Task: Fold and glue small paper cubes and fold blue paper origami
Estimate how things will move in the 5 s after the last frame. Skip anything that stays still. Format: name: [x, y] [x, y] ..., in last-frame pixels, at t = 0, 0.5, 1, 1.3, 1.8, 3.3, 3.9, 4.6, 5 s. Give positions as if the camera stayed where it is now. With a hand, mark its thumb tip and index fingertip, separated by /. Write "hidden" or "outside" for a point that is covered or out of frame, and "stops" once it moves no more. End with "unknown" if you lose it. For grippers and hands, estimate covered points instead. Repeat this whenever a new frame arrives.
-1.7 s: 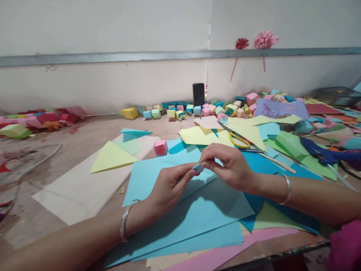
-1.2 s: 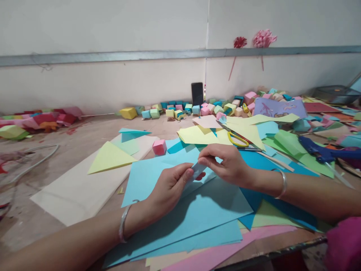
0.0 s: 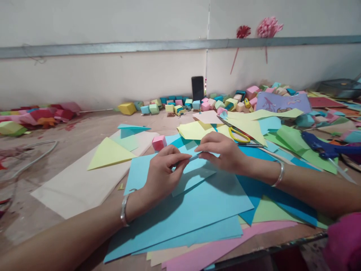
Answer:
small folded light blue paper: [193, 157] [195, 158] [196, 163] [198, 165] [198, 170] [197, 165] [191, 166] hidden hidden
left hand: [188, 159]/[194, 159] [189, 160]/[191, 164] [184, 162]/[189, 162] [186, 164]/[193, 168] [189, 176]/[191, 174] [174, 182]/[178, 186] [177, 181]/[180, 182] [203, 185]/[203, 190] [198, 184]/[198, 192]
right hand: [199, 155]/[197, 155] [202, 151]/[201, 157] [207, 158]/[208, 157] [206, 159]/[207, 161] [213, 175]/[215, 181] [219, 168]/[220, 175] [200, 167]/[197, 166] [193, 179]/[193, 178] [195, 181]/[179, 180]

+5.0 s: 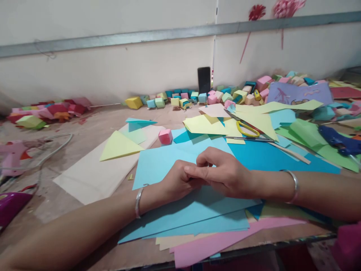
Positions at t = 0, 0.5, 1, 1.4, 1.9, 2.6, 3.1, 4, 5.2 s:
left hand: [204, 177]/[204, 184] [203, 178]/[192, 188] [204, 175]/[196, 189] [193, 155]/[203, 145] [200, 165]/[200, 166] [190, 155]/[203, 143] [192, 148]/[198, 145] [190, 154]/[195, 149] [190, 153]/[193, 151]
right hand: [201, 174]/[186, 172] [203, 177]/[196, 180] [206, 176]/[193, 179] [211, 147]/[206, 144] [212, 162]/[214, 167] [215, 147]/[205, 149] [203, 153]/[202, 147] [213, 146]/[205, 144] [208, 158]/[207, 153]

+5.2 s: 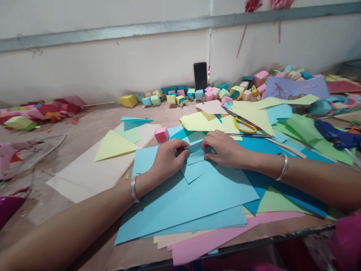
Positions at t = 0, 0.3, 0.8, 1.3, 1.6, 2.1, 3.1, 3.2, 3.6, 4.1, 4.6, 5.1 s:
small folded light blue paper: [196, 151] [196, 154] [200, 154] [204, 158] [204, 158] [203, 157] [201, 157] [201, 157] [201, 157] [200, 156] [204, 156] [198, 170]
left hand: [187, 151]/[190, 149] [187, 149]/[189, 149] [183, 154]/[191, 156] [185, 157]/[200, 156] [188, 159]/[199, 158] [190, 159]/[198, 159] [181, 160]/[188, 160] [181, 160]/[187, 160] [179, 159]/[186, 160] [177, 157]/[185, 158] [190, 169]/[203, 162] [185, 157]/[195, 166]
right hand: [205, 155]/[204, 151] [210, 156]/[212, 161] [215, 150]/[210, 145] [217, 156]/[215, 160] [218, 158]/[218, 163] [206, 152]/[216, 153] [215, 151]/[219, 153] [215, 151]/[220, 153] [218, 149]/[217, 153] [223, 153]/[216, 153] [221, 152]/[216, 153] [200, 165]/[189, 150]

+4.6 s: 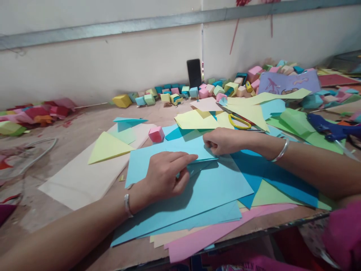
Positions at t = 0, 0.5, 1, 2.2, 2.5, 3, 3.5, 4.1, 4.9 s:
small folded light blue paper: [199, 154] [193, 168] [191, 154] [191, 162] [191, 162] [190, 164] [187, 160] [187, 163] [188, 163]
left hand: [184, 167]/[198, 160] [179, 156]/[189, 164] [180, 151]/[186, 137] [190, 167]/[187, 162] [188, 169]/[178, 171] [183, 171]/[171, 178] [172, 156]/[171, 156] [175, 156]/[180, 157] [181, 158]/[185, 160]
right hand: [216, 149]/[211, 150] [195, 163]/[184, 149] [208, 146]/[200, 156] [202, 156]/[191, 157] [199, 154]/[197, 155] [201, 155]/[197, 155] [203, 155]/[200, 157] [205, 161]/[190, 164] [204, 164]/[188, 166]

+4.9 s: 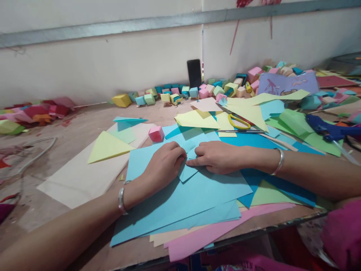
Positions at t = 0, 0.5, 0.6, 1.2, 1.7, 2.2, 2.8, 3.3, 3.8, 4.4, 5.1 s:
small folded light blue paper: [188, 163] [187, 164] [188, 164] [188, 159] [195, 151] [194, 152] [194, 153] [194, 151] [193, 151] [189, 142] [188, 139]
left hand: [181, 158]/[185, 160] [179, 160]/[186, 165] [178, 161]/[184, 167] [175, 152]/[183, 155] [189, 160]/[188, 159] [187, 153]/[186, 157] [186, 151]/[187, 150] [186, 150]/[185, 141] [186, 151]/[188, 147] [182, 143]/[181, 142] [186, 142]/[180, 143]
right hand: [203, 164]/[188, 166] [202, 163]/[188, 166] [201, 163]/[190, 166] [198, 161]/[204, 166] [210, 146]/[207, 149] [203, 152]/[207, 155] [202, 149]/[210, 153] [202, 148]/[211, 153] [202, 150]/[210, 153] [198, 141]/[210, 144] [195, 141]/[207, 137]

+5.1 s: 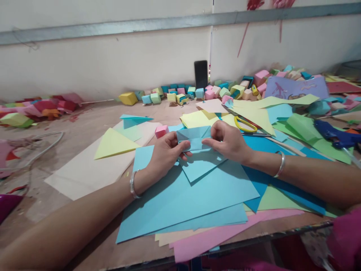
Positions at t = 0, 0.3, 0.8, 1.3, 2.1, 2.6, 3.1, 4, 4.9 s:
small folded light blue paper: [195, 139] [196, 141] [198, 143] [193, 142] [195, 148] [196, 148] [197, 152] [199, 154] [198, 160]
left hand: [193, 142]/[187, 143] [195, 144]/[190, 144] [189, 146]/[192, 144] [192, 144]/[184, 135] [195, 151]/[195, 148] [198, 155]/[198, 159] [191, 153]/[202, 150] [191, 157]/[203, 150] [199, 162]/[198, 161]
right hand: [202, 141]/[214, 138] [200, 146]/[200, 139] [207, 144]/[203, 141] [214, 144]/[207, 148] [203, 150]/[200, 146] [198, 158]/[200, 160] [201, 156]/[198, 151] [201, 158]/[195, 152] [203, 161]/[202, 162]

